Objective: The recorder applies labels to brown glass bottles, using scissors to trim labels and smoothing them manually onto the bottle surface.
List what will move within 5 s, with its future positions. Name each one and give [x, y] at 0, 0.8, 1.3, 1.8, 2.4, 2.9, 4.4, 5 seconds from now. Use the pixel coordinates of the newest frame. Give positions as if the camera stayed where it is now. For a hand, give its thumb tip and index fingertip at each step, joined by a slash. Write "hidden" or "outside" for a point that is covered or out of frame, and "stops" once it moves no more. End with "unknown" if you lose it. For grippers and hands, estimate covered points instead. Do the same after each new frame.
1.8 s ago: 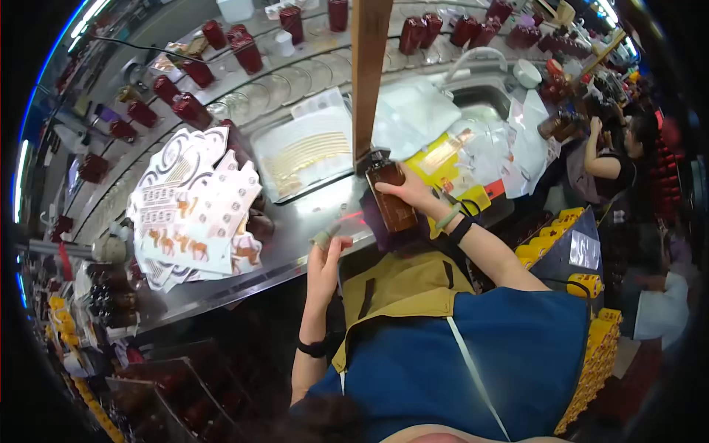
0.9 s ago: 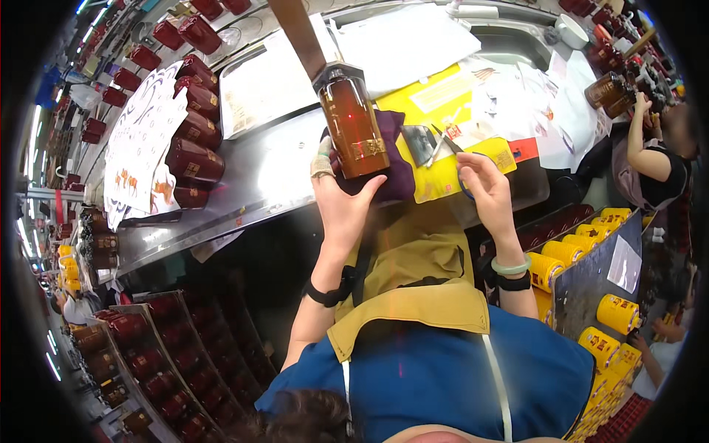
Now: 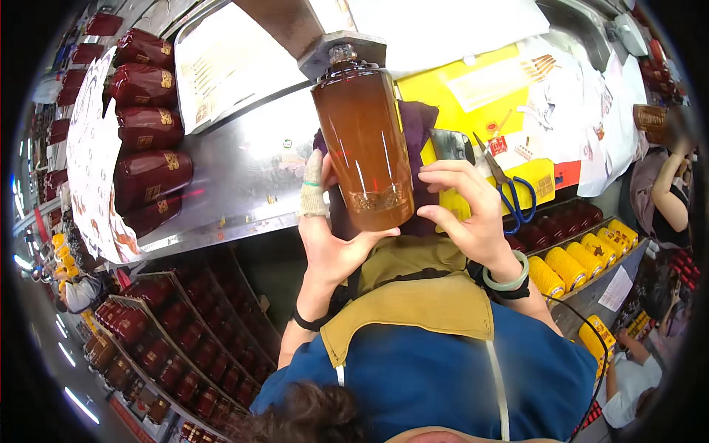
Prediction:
left hand: [399, 228]/[319, 153] [376, 214]/[318, 152] [369, 212]/[314, 147] [380, 203]/[311, 143] [374, 197]/[316, 137] [384, 200]/[330, 136] [383, 220]/[322, 146] [376, 199]/[326, 137]
right hand: [421, 211]/[425, 177] [410, 210]/[418, 162] [401, 216]/[419, 165] [399, 218]/[421, 162] [398, 253]/[405, 225] [407, 226]/[423, 188] [402, 210]/[410, 158] [448, 221]/[542, 148]

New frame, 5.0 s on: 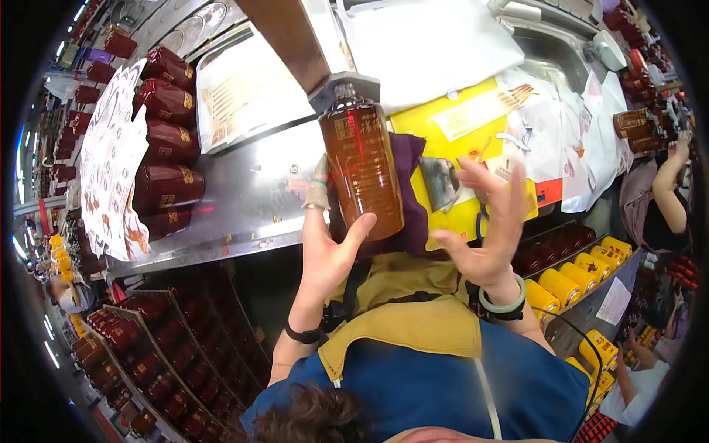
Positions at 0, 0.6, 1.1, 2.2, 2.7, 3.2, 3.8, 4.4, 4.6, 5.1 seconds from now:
blue-handled scissors: [483, 204] [483, 204] [483, 204] [483, 204] [483, 204] [483, 204] [476, 196] [553, 261] [570, 244] [559, 185]
left hand: [371, 215]/[329, 162] [368, 212]/[329, 158] [357, 211]/[332, 160] unknown
right hand: [433, 228]/[506, 156] [496, 209]/[539, 172] [495, 212]/[509, 186] [549, 235]/[572, 212] unknown

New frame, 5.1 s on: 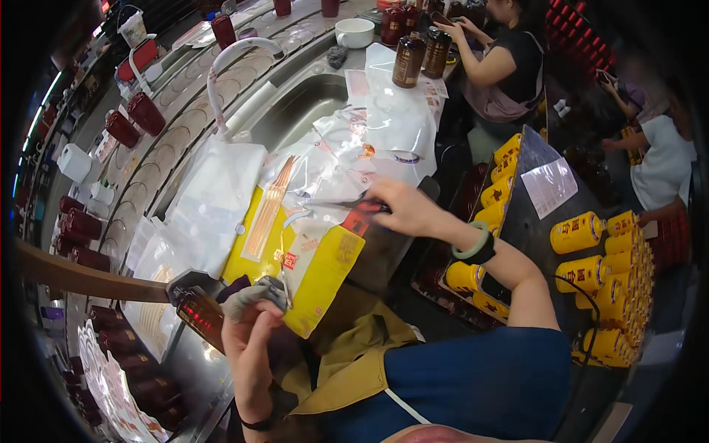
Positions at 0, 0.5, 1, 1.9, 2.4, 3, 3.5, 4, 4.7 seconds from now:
brown glass bottle with gold lettering: [204, 317] [204, 317] [204, 317] [204, 317] [215, 326] [197, 326] stops
blue-handled scissors: [357, 205] [340, 96] [345, 98] [302, 120] [299, 119] [252, 275] [236, 276] [240, 303] [269, 303]
transparent label sheet with gold print: hidden hidden hidden hidden [288, 131] [237, 301] [220, 324] [214, 343] [214, 349]
left hand: [267, 316]/[261, 289] [192, 371]/[178, 358] [190, 383]/[180, 376] [209, 381]/[188, 371] [253, 347]/[203, 336] [257, 350]/[202, 333] [231, 334]/[201, 317] [231, 353]/[191, 341] [217, 357]/[186, 347]
right hand: [373, 216]/[375, 202] [354, 92]/[346, 86] [356, 87]/[346, 86] [307, 115]/[299, 109] [301, 122]/[293, 109] [239, 300]/[244, 284] [225, 302]/[237, 297] [239, 339]/[238, 318] [274, 319]/[288, 323]

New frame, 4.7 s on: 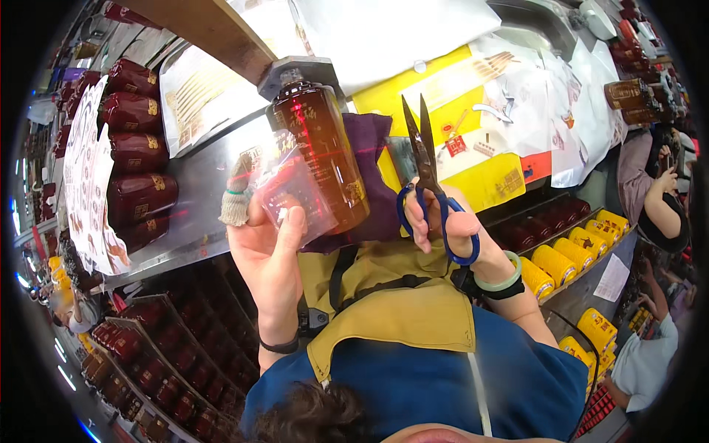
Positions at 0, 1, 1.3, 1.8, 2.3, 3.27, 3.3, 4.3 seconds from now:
blue-handled scissors: [428, 183] [416, 216] [412, 229] [396, 234] [391, 235] [389, 239] [389, 239] [390, 246]
transparent label sheet with gold print: [294, 190] [290, 193] [292, 192] [295, 198] [300, 200] stops
left hand: [294, 208]/[243, 164] [306, 224]/[248, 164] [307, 224]/[245, 166] [317, 227]/[244, 163] [324, 231]/[250, 164] [327, 231]/[257, 163] [327, 232]/[258, 162] [328, 238]/[259, 167]
right hand: [425, 209]/[419, 217] [436, 277]/[423, 238] [423, 296]/[421, 238] [406, 296]/[419, 247] [405, 296]/[417, 249] [397, 298]/[419, 254] stops

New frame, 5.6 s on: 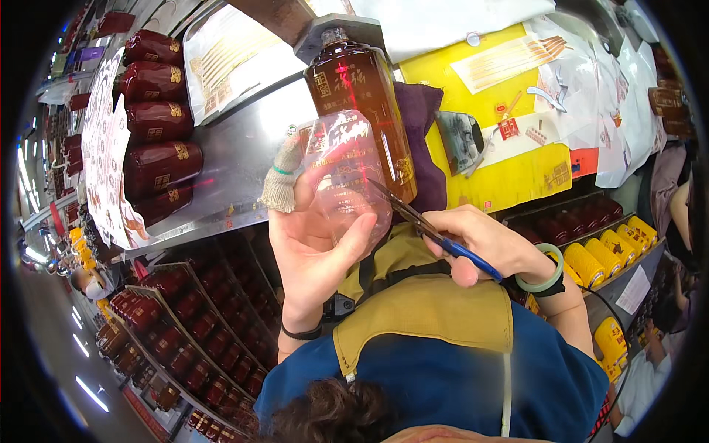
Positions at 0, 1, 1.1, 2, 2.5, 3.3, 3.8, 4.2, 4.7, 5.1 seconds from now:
blue-handled scissors: [428, 229] [429, 233] [429, 233] [427, 232] [430, 234] [427, 243] [428, 250] stops
transparent label sheet with gold print: [347, 177] [362, 182] [362, 183] [370, 192] [367, 186] [363, 203] [360, 206] [361, 206] [362, 207] [373, 214]
left hand: [373, 217]/[291, 137] [383, 227]/[318, 137] [383, 227]/[321, 137] [395, 234]/[331, 137] [398, 240]/[330, 138] [373, 217]/[301, 150] [355, 214]/[323, 160] [359, 212]/[336, 164] [364, 215]/[336, 167] [364, 217]/[333, 171]
right hand: [440, 294]/[447, 248] [463, 289]/[445, 259] [462, 288]/[445, 258] [441, 299]/[445, 255] [435, 298]/[449, 255] [428, 310]/[453, 258] [437, 316]/[448, 266] [438, 310]/[441, 271] [430, 312]/[440, 272] [434, 310]/[430, 272]

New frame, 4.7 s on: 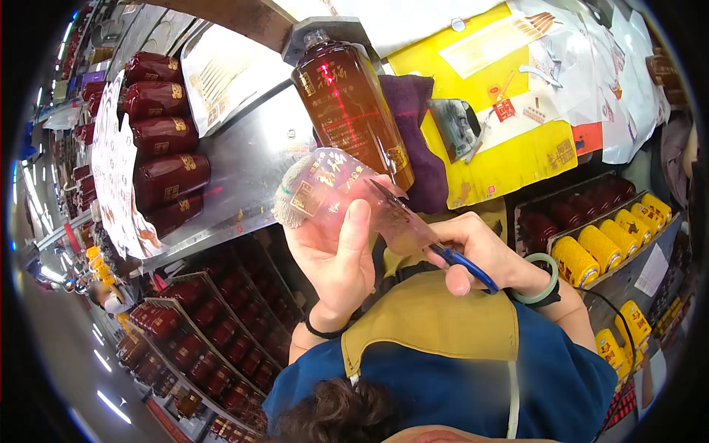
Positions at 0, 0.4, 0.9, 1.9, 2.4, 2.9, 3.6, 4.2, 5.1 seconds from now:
blue-handled scissors: [428, 240] [431, 238] [432, 237] [509, 116] [513, 122] stops
transparent label sheet with gold print: [357, 199] [370, 205] [375, 205] [419, 179] [505, 94] [551, 122] [544, 120] stops
small clear label cutting: hidden hidden hidden hidden hidden [580, 150] [384, 193] [381, 193] [380, 125]
left hand: [357, 206]/[328, 162] [359, 209]/[327, 166] [381, 218]/[342, 168] [429, 193]/[402, 118] [512, 121]/[494, 56] [524, 110]/[531, 54] [375, 200]/[343, 151] [373, 199]/[339, 158] [344, 123]/[307, 101]
right hand: [433, 301]/[446, 261] [437, 298]/[435, 262] [428, 295]/[426, 259] [521, 156]/[527, 131] [573, 137]/[565, 137] [586, 156]/[582, 156] [389, 198]/[399, 189] [394, 196]/[390, 183] [386, 125]/[388, 120]

